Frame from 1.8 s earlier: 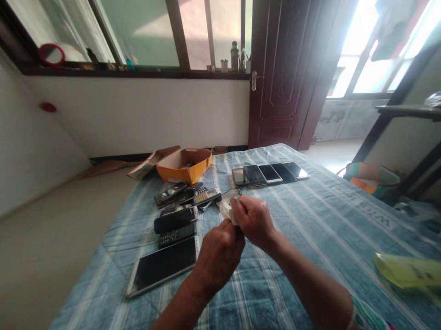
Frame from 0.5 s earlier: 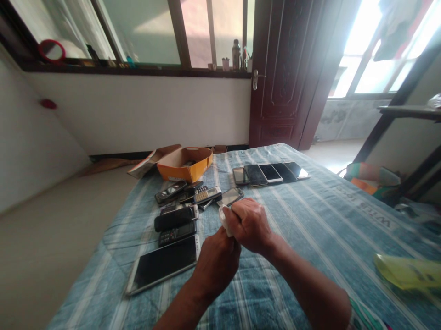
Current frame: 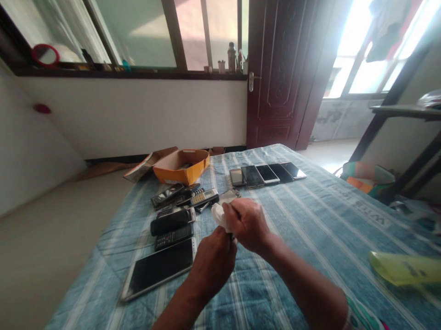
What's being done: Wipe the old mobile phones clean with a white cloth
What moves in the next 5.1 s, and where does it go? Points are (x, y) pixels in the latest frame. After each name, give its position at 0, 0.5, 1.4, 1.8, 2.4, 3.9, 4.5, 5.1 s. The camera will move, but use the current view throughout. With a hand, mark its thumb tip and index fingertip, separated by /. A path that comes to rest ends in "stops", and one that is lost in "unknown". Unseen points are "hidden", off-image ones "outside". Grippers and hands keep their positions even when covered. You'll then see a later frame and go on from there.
black smartphone: (232, 237) (235, 228) (236, 226) (233, 246) (235, 227) (231, 243) stops
white cloth: (220, 215) (229, 213) (233, 211) (218, 218) (233, 211) (231, 222) stops
left hand: (228, 239)/(233, 242) (230, 239)/(234, 242) (230, 238)/(233, 245) (228, 242)/(236, 243) (233, 236)/(231, 244) (221, 256)/(222, 264) (218, 259)/(218, 267) (217, 264)/(220, 273)
right hand: (226, 205)/(237, 223) (234, 197)/(243, 216) (238, 193)/(246, 212) (219, 214)/(226, 231) (240, 193)/(248, 210) (230, 213)/(235, 226) (230, 214)/(235, 227) (234, 211)/(240, 225)

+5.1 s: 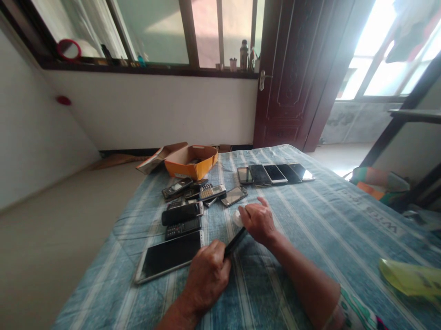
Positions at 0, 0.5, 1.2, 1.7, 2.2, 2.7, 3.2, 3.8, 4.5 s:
black smartphone: (236, 240) (233, 244) (230, 248) (235, 241) (236, 241) (233, 245) (245, 231) stops
white cloth: (238, 217) (232, 222) (225, 233) (239, 219) (239, 219) (232, 227) (222, 228) stops
left hand: (224, 256)/(226, 265) (224, 255)/(227, 262) (225, 253)/(228, 258) (225, 253)/(227, 260) (224, 254)/(227, 260) (224, 252)/(227, 258) (226, 251)/(230, 254) (225, 253)/(227, 258) (225, 251)/(226, 258)
right hand: (242, 206)/(247, 221) (234, 215)/(241, 229) (227, 222)/(234, 235) (238, 211)/(243, 225) (241, 209)/(246, 223) (234, 217)/(241, 230) (222, 231)/(230, 242) stops

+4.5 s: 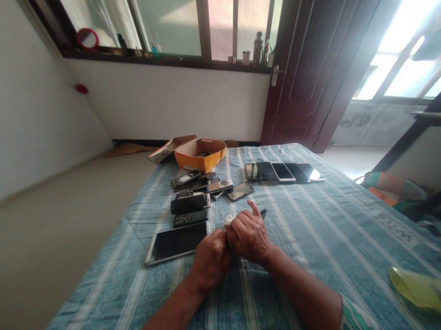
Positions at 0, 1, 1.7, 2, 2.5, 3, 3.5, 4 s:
black smartphone: (251, 226) (240, 228) (231, 229) (244, 225) (243, 227) (233, 230) (247, 223) (248, 224)
white cloth: (229, 222) (247, 210) (235, 206) (226, 218) (230, 214) (238, 208) (218, 217) (224, 216)
left hand: (230, 242)/(230, 249) (236, 234)/(233, 244) (231, 225)/(227, 237) (226, 218)/(231, 235) (223, 215)/(230, 237) (224, 215)/(230, 238) (227, 216)/(232, 236) (227, 217)/(229, 237)
right hand: (228, 225)/(235, 236) (247, 202)/(247, 211) (241, 217)/(234, 215) (229, 241)/(219, 229) (233, 234)/(226, 224) (239, 226)/(233, 219) (222, 237)/(213, 226) (230, 240)/(222, 227)

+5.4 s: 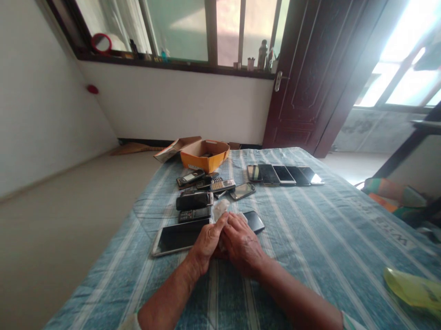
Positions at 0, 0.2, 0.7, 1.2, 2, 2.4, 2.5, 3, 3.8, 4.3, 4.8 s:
black smartphone: (251, 222) (252, 220) (241, 222) (234, 225) (252, 223) (247, 226) (239, 229) (251, 224) stops
white cloth: (222, 211) (228, 209) (255, 199) (243, 210) (238, 208) (238, 211) (249, 207) (235, 216) (235, 216) (235, 224) (235, 227)
left hand: (231, 214)/(233, 234) (232, 214)/(233, 234) (235, 227)/(231, 235) (218, 231)/(226, 229) (231, 244)/(233, 219) (233, 245)/(232, 215) (233, 245)/(233, 217) (233, 243)/(234, 219) (233, 242)/(233, 223) (232, 241)/(234, 226) (233, 242)/(238, 220)
right hand: (223, 234)/(216, 223) (229, 225)/(223, 221) (258, 205)/(253, 209) (246, 219)/(242, 226) (239, 227)/(233, 219) (243, 228)/(236, 221) (250, 222)/(244, 218) (239, 234)/(231, 224) (243, 238)/(233, 230) (243, 246)/(229, 236) (241, 242)/(229, 236)

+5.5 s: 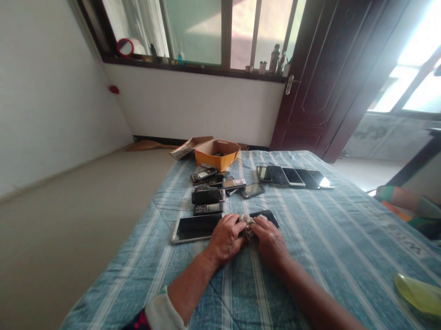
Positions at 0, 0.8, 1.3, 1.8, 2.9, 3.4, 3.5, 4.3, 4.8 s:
black smartphone: (263, 221) (262, 222) (262, 222) (258, 223) (262, 222) (263, 222) (263, 221) (263, 220) (253, 224)
white cloth: (247, 225) (243, 225) (246, 218) (246, 213) (246, 220) (245, 224) (245, 220) (247, 216) (263, 203)
left hand: (245, 237)/(248, 228) (243, 236)/(246, 216) stops
right hand: (255, 232)/(244, 230) (243, 236)/(230, 236) (255, 231)/(243, 230) (255, 225)/(245, 223) (249, 233)/(238, 233) (251, 241)/(240, 235) (248, 235)/(237, 232) (253, 230)/(242, 227) (270, 218)/(261, 218)

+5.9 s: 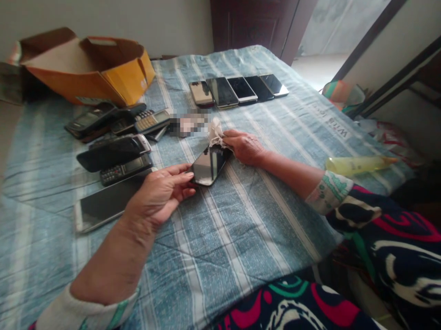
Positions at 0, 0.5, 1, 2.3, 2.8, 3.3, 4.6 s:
black smartphone: hidden hidden (231, 88) hidden (253, 85) stops
white cloth: (216, 134) (230, 134) (229, 141) hidden hidden hidden (217, 145)
large white smartphone: (114, 202) (114, 202) (114, 202) (114, 202) (114, 202) (114, 202) (124, 211)
right hand: (228, 144)/(222, 147) (235, 139)/(233, 143) (231, 144)/(229, 146) (236, 145)/(232, 148) unknown

